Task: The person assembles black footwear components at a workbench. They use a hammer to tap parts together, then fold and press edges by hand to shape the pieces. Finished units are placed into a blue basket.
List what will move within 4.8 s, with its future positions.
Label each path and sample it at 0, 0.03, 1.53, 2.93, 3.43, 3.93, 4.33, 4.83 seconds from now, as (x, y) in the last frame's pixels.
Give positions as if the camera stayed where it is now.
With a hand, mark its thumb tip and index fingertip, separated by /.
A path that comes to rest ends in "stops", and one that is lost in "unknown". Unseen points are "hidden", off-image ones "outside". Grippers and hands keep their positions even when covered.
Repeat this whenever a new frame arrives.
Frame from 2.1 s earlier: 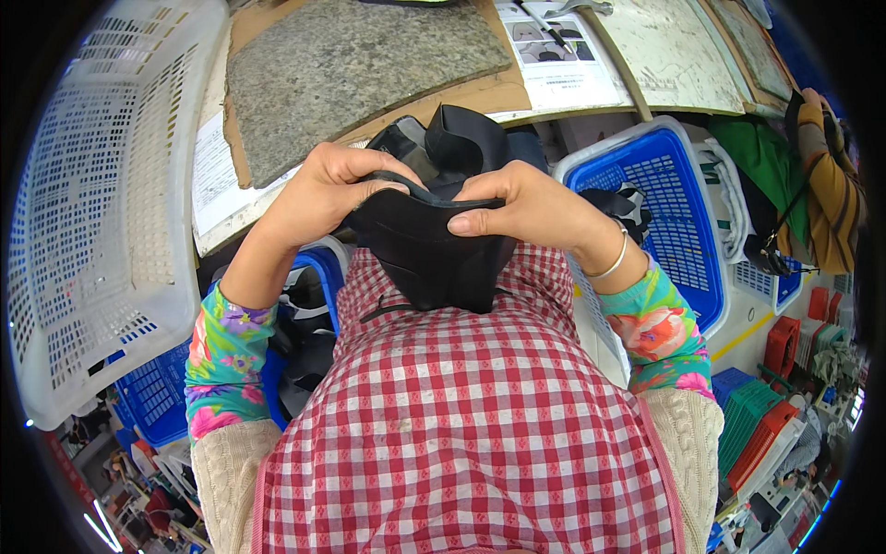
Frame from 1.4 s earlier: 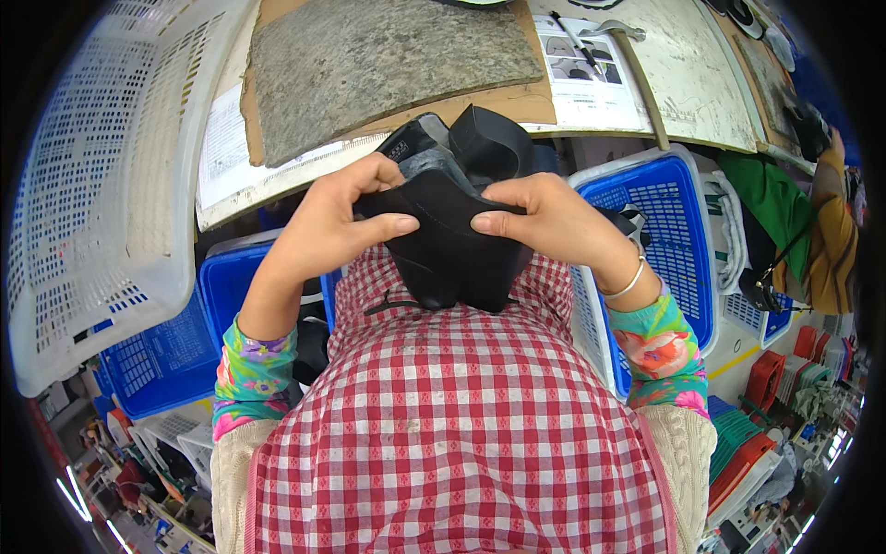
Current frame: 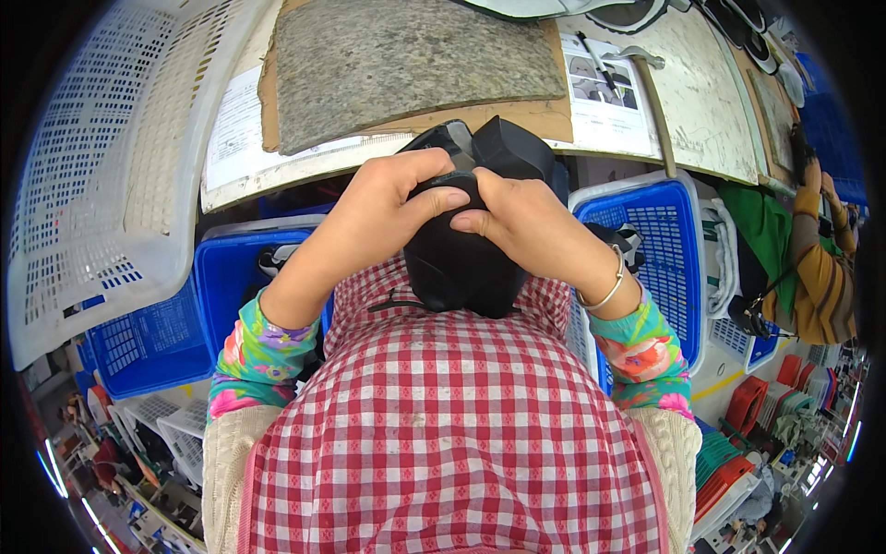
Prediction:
black shoe upper with grey lining: (468, 222) (470, 222) (474, 222) (491, 225) (490, 220) (490, 214) (339, 200) (407, 224)
left hand: (455, 203)/(449, 189) (454, 201)/(450, 188) (463, 208)/(451, 177) (490, 227)/(462, 209) (477, 205)/(470, 194) (458, 162)/(461, 151) (279, 42)/(275, 66) (398, 175)/(422, 160)
right hand: (453, 230)/(485, 203) (454, 231)/(486, 205) (486, 240)/(501, 216) (496, 185)/(494, 203) (502, 189)/(507, 191) (492, 219)/(525, 221) (578, 114)/(576, 47) (512, 171)/(515, 162)

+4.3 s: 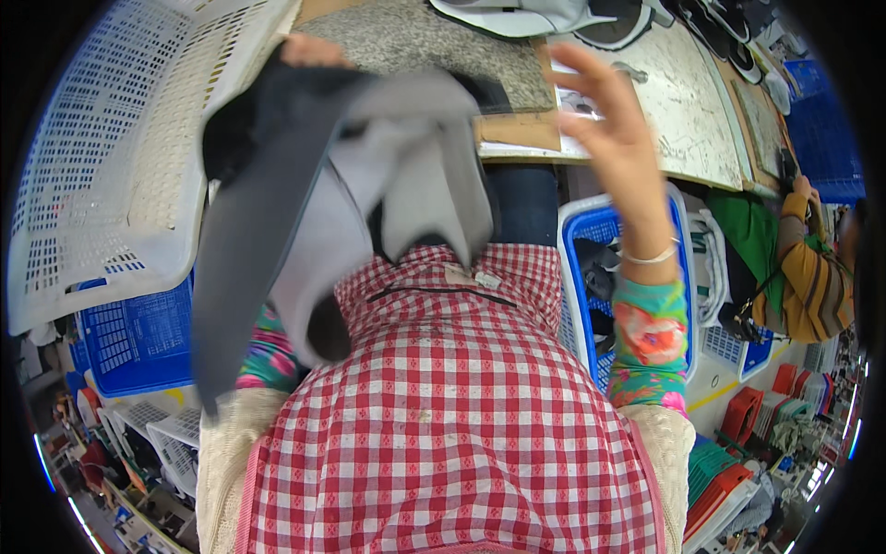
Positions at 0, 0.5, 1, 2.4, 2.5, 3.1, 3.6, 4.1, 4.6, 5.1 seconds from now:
black shoe upper with grey lining: (346, 194) (407, 220) (426, 219) (443, 188) (440, 194) (452, 209) (480, 195) (468, 211) (480, 197) (448, 241)
left hand: (302, 47)/(297, 68) (401, 173)/(423, 161) (414, 181)/(429, 171) (415, 216)/(425, 201) (409, 232)/(417, 216) (404, 267)/(418, 246) (491, 260)/(506, 243) (465, 269)/(482, 239) (471, 170)/(473, 162) (479, 198)/(488, 200)
right hand: (560, 115)/(558, 58) (504, 172)/(507, 165) (474, 176)/(463, 153) (520, 233)/(516, 215) (515, 246)/(515, 228) (498, 271)/(493, 243) (579, 259)/(571, 241) (486, 276)/(491, 260) (491, 216)/(493, 215) (467, 265)/(469, 265)

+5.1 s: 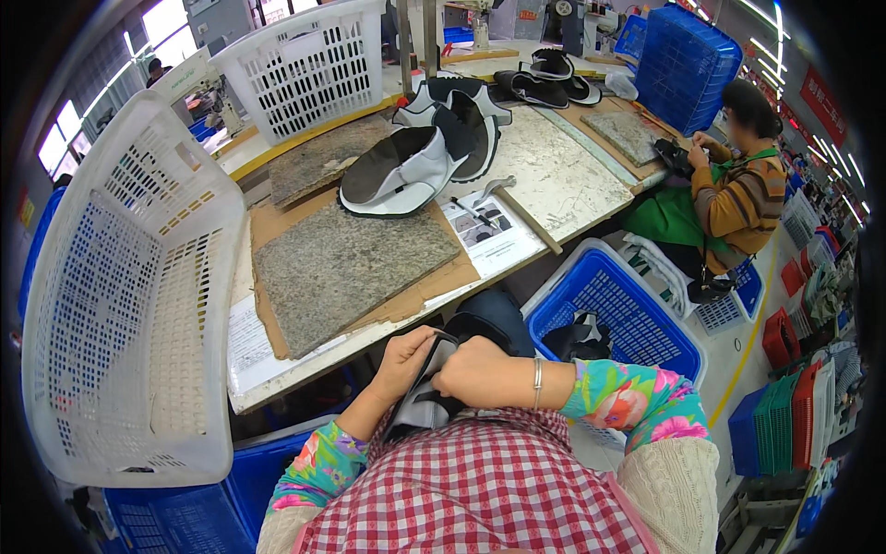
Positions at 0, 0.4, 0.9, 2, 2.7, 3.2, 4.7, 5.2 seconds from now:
black shoe upper with grey lining: (432, 381) (455, 370) (473, 356) (435, 363) (446, 369) (445, 380) (443, 381) (445, 369)
left hand: (439, 342)/(446, 340) (468, 310)/(454, 313) (473, 309)/(460, 318) (428, 383)/(427, 354) (405, 412)/(416, 399) (436, 358)/(438, 357) (425, 374)/(432, 364) (418, 377)/(416, 370)
right hand: (453, 392)/(455, 391) (474, 388)/(477, 384) (489, 347)/(493, 331) (457, 370)/(454, 366) (458, 366)/(450, 354) (468, 371)/(463, 362) (449, 358)/(455, 347) (460, 357)/(465, 332)

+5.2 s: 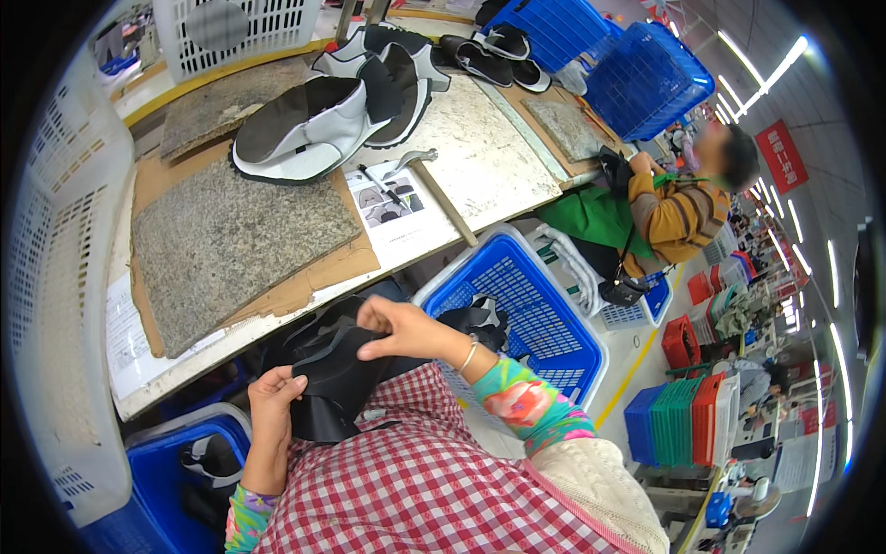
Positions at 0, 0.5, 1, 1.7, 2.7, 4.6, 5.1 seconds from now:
black shoe upper with grey lining: (336, 371) (351, 378) (351, 380) (347, 379) (341, 380) (80, 256) (59, 257)
black shoe upper with grey lining: (302, 129) hidden hidden hidden hidden (298, 122) (231, 238)
left hand: (307, 377)/(304, 368) (323, 395)/(325, 379) (346, 388)/(346, 373) (347, 383)/(346, 373) (340, 369)/(344, 353) (116, 237)/(94, 203) (227, 221)/(206, 208)
right hand: (354, 360)/(361, 329) (377, 361)/(373, 331) (376, 364)/(371, 327) (370, 364)/(369, 336) (362, 357)/(366, 345) (336, 136)/(351, 133) (317, 242)/(283, 210)

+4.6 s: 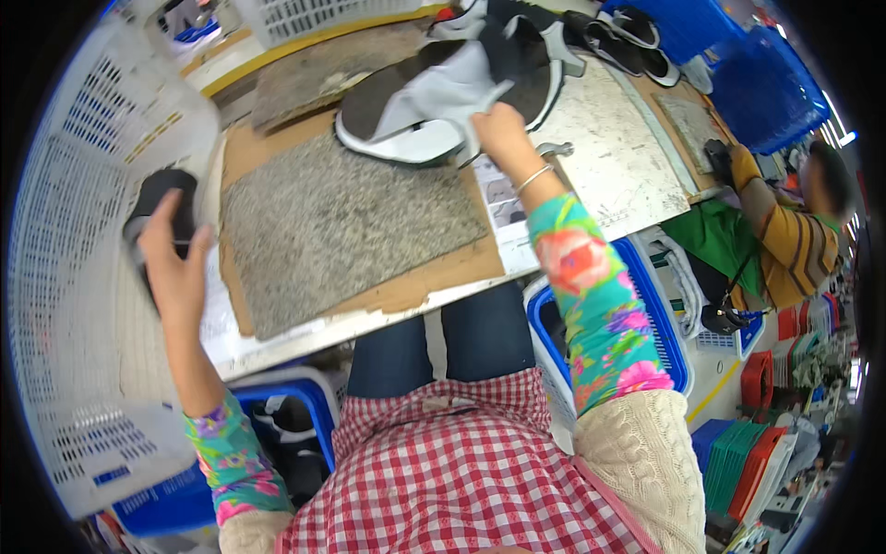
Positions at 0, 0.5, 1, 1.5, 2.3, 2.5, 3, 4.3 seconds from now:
black shoe upper with grey lining: (162, 229) (136, 232) stops
black shoe upper with grey lining: (419, 105) (333, 256) (328, 284) (445, 212) (439, 279) (440, 299) (485, 324) (457, 252)
left hand: (201, 224)/(171, 191) (335, 231)/(309, 207) (301, 235)/(282, 232) (362, 311)/(367, 245) (371, 313)/(362, 288) (348, 313)/(336, 295) (432, 349)/(442, 332) (373, 327)/(370, 323)
right hand: (462, 119)/(478, 116) (440, 248)/(402, 211) (383, 297)/(388, 262) (376, 283)/(375, 262) (433, 313)/(414, 301) (431, 351)/(419, 328) (486, 328)/(488, 320) (556, 283)/(533, 273)

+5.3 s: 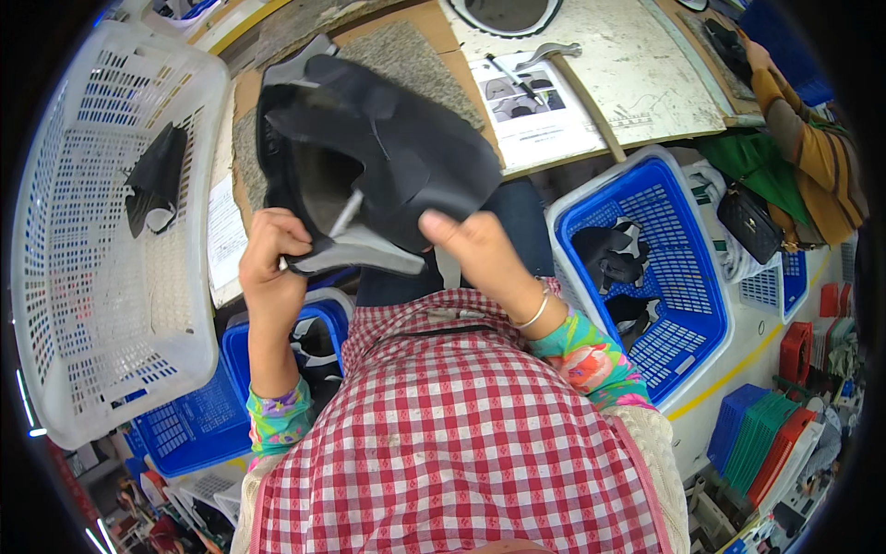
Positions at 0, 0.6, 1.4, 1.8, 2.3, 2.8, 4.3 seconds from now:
black shoe upper with grey lining: (371, 163) (404, 149) (403, 177) (399, 175) (382, 155) (319, 152) (373, 106)
left hand: (299, 262)/(297, 253) (349, 238)/(354, 226) (376, 255)/(377, 227) (374, 248)/(366, 223) (313, 210)/(325, 190) (385, 233)/(407, 215) (392, 235)/(392, 183)
right hand: (443, 209)/(430, 216) (441, 174)/(419, 160) (443, 221)/(419, 206) (455, 238)/(428, 216) (420, 205)/(403, 186) (396, 115)/(380, 117) (410, 127)/(419, 142)

